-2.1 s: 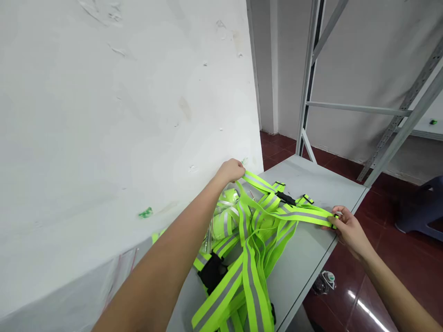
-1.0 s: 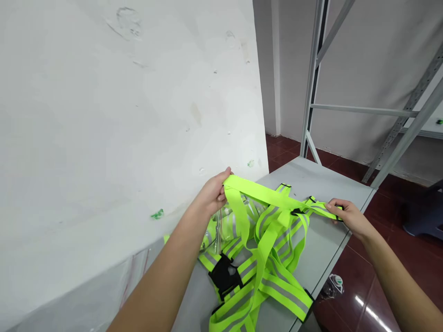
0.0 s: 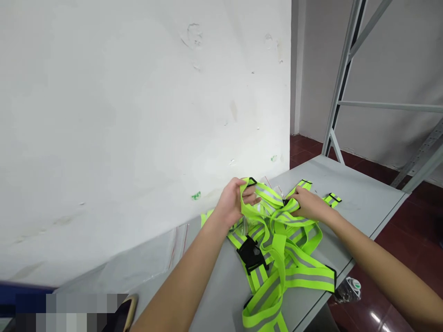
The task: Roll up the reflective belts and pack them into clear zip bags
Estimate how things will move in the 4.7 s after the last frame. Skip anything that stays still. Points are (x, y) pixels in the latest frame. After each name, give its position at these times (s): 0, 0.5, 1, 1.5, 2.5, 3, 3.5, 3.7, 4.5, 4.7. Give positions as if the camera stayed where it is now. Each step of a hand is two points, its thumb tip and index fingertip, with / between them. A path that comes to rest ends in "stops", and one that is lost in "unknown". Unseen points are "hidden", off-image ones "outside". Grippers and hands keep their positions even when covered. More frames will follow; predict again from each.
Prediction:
neon green reflective belt harness: (278, 231) (284, 234) (271, 229) (257, 254) (278, 233) (281, 243) (257, 228) (250, 240) (243, 265) (243, 274)
left hand: (249, 184)/(246, 190) (296, 253)/(292, 216) (224, 223)/(216, 225) (174, 220)/(180, 243) (234, 238)/(245, 227) (242, 322)/outside (196, 253)/(201, 255) (181, 264)/(193, 262) (211, 293)/(219, 278) (235, 314)/(237, 285)
right hand: (292, 212)/(291, 199) (295, 203)/(299, 191) (315, 190)/(309, 191) (299, 222)/(295, 222) (314, 193)/(307, 191) (308, 189)/(306, 180) (318, 225)/(312, 223) (321, 213)/(317, 214) (288, 269)/(273, 263) (265, 260)/(264, 241)

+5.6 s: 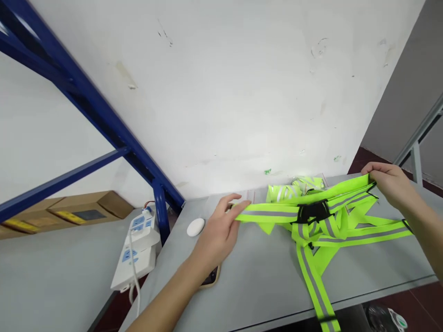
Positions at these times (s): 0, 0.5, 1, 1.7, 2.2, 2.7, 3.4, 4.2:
neon green reflective belt harness: (315, 217) (302, 213) (347, 193) (293, 201) (299, 211) (293, 209) (295, 215) (290, 212)
left hand: (236, 219)/(250, 206) (229, 177)/(234, 170) (203, 149)/(225, 146) (238, 179)/(242, 177) (300, 193)/(290, 170) (252, 178)/(256, 176) (286, 191)/(285, 180) (280, 196)/(274, 181)
right hand: (369, 178)/(361, 179) (358, 215)/(359, 201) outside (316, 170)/(321, 172) (294, 165)/(291, 164) (311, 165)/(310, 159) (298, 177)/(295, 182) (292, 194)/(283, 186)

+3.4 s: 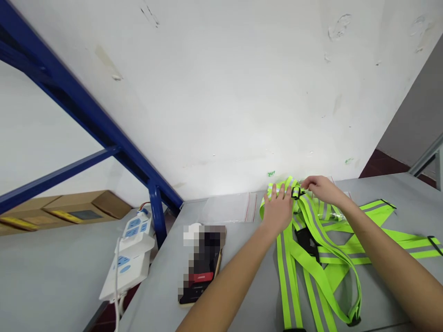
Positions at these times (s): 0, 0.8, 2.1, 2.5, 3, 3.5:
neon green reflective belt harness: (301, 226) (295, 223) (297, 224) (294, 229) (292, 224) (288, 235)
left hand: (292, 199)/(291, 185) (285, 203)/(279, 185) (287, 217)/(290, 213) (286, 232)/(285, 223) (288, 224)/(282, 205) (289, 241)/(279, 220)
right hand: (306, 184)/(302, 188) (299, 203)/(288, 192) (310, 215)/(302, 213) (299, 231)/(302, 217) (298, 225)/(303, 217) (287, 245)/(288, 201)

